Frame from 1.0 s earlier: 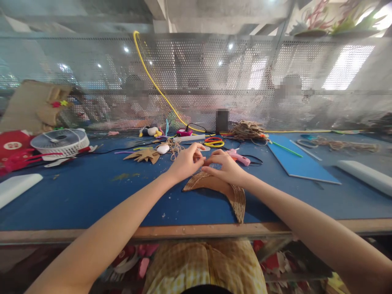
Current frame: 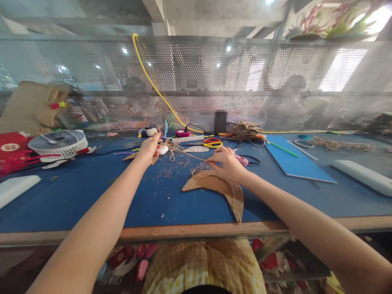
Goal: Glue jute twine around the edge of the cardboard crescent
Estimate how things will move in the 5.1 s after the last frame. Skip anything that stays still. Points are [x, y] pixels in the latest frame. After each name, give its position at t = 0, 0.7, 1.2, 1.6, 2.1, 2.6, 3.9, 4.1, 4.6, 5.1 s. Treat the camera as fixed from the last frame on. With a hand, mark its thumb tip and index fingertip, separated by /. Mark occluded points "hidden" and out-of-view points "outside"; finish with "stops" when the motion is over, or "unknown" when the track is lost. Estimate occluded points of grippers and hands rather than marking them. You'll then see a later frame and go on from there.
pink hot glue gun: [240, 159] [240, 159] [240, 159] [240, 159] [229, 155] [227, 153] [216, 157] stops
jute twine strand: [183, 153] [183, 154] [206, 159] [177, 162] [168, 161] [169, 161] [172, 164] stops
left hand: [160, 134]/[161, 141] [163, 146]/[158, 138] [206, 157]/[208, 153] [171, 149]/[174, 148] [200, 177]/[201, 176] stops
right hand: [208, 163]/[206, 165] [213, 155]/[215, 164] [207, 159]/[207, 165] [215, 154]/[214, 158] [229, 153]/[239, 162] [231, 159]/[236, 162] [226, 162]/[228, 162] [226, 163]/[226, 162] stops

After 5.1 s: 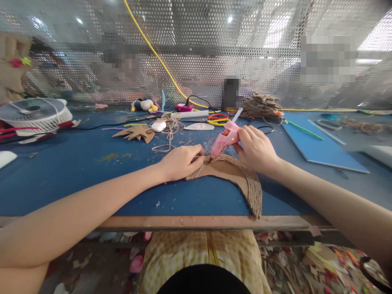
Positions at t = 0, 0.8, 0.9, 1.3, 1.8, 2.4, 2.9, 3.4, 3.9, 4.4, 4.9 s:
twine-edged cardboard crescent: [232, 171] [232, 171] [232, 171] [233, 171] [237, 176] [237, 187] [236, 188] [237, 189] [237, 189] [236, 186] [236, 181]
pink hot glue gun: [227, 138] [227, 139] [227, 140] [234, 135] stops
left hand: [203, 158]/[201, 160] [201, 162]/[198, 165] [202, 163]/[199, 165] [205, 169]/[199, 163] [202, 175]/[205, 162] [207, 168]/[212, 162] [207, 167]/[212, 166] [208, 168]/[212, 166] [207, 169]/[212, 166] [207, 176]/[213, 169] [207, 176]/[209, 169]
right hand: [236, 142]/[234, 143] [238, 138]/[233, 137] [237, 139]/[232, 135] [239, 138]/[236, 121] [234, 141]/[240, 126] [231, 164]/[227, 171] [230, 167]/[225, 171] [230, 167]/[225, 172] [230, 168]/[225, 172] [229, 153]/[229, 153] [237, 139]/[246, 140]

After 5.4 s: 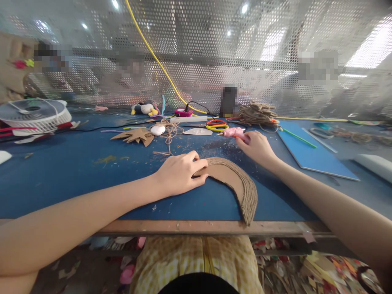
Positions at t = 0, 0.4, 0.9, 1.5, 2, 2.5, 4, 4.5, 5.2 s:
pink hot glue gun: [235, 133] [234, 132] [235, 134] [234, 135] [230, 139] [229, 142] [228, 143] [228, 147] [237, 132]
left hand: [205, 175]/[206, 168] [207, 176]/[204, 170] [203, 175]/[203, 164] [198, 163]/[202, 163] [197, 163]/[202, 165] [201, 175]/[204, 165] stops
right hand: [238, 140]/[245, 145] [235, 140]/[240, 136] [235, 143]/[244, 142] [234, 145]/[244, 143] [229, 150]/[240, 147] [232, 150]/[238, 148] [237, 144]/[236, 147] [236, 144]/[230, 138] [238, 141]/[244, 129]

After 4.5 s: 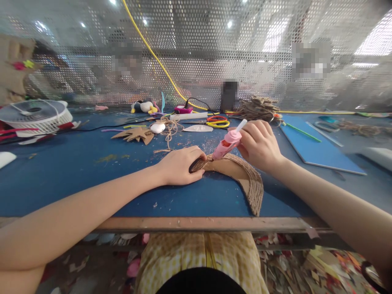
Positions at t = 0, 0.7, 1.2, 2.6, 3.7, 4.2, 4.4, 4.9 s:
twine-edged cardboard crescent: [235, 170] [235, 171] [236, 174] [237, 174] [238, 175] stops
pink hot glue gun: [228, 143] [238, 127] [232, 137] [227, 138] stops
right hand: [236, 140]/[230, 134] [239, 137]/[245, 125] [234, 137]/[230, 138] [228, 151]/[216, 151] [222, 146]/[222, 149] [226, 143]/[229, 145] [233, 134]/[234, 136] [242, 135]/[231, 136]

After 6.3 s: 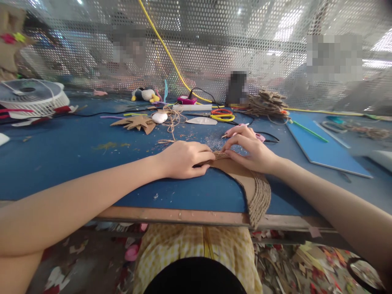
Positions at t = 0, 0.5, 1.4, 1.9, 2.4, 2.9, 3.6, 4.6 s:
left hand: [208, 164]/[213, 162] [207, 164]/[212, 161] [207, 162]/[213, 159] [208, 164]/[214, 158] [210, 163]/[215, 159] [207, 162]/[213, 153] stops
right hand: [229, 152]/[225, 150] [235, 144]/[226, 147] [229, 158]/[218, 158] [231, 144]/[231, 145] [242, 143]/[240, 145] [241, 145]/[241, 147] [247, 142]/[245, 145] [237, 139]/[236, 141]

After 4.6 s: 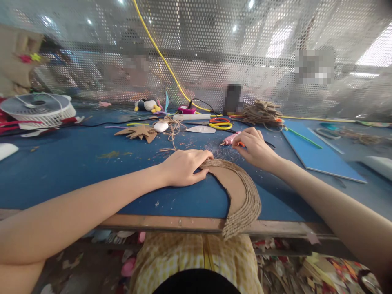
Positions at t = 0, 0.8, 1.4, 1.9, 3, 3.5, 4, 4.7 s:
twine-edged cardboard crescent: [237, 185] [236, 184] [238, 187] [238, 186] [239, 185] [240, 184] [239, 181] [238, 172]
pink hot glue gun: [232, 140] [232, 140] [232, 140] [232, 140] [236, 139] [239, 129] [240, 125] [229, 140]
left hand: [206, 170]/[211, 161] [207, 170]/[209, 158] [208, 170]/[213, 165] [209, 170]/[213, 166] [207, 172]/[208, 161] [208, 173]/[208, 160] [207, 172]/[206, 158] [200, 160]/[206, 156]
right hand: [234, 147]/[234, 148] [230, 151]/[233, 150] [228, 165]/[218, 166] [227, 160]/[221, 161] [238, 146]/[249, 149] [244, 136]/[246, 128] [251, 132]/[246, 119] [235, 146]/[236, 143]

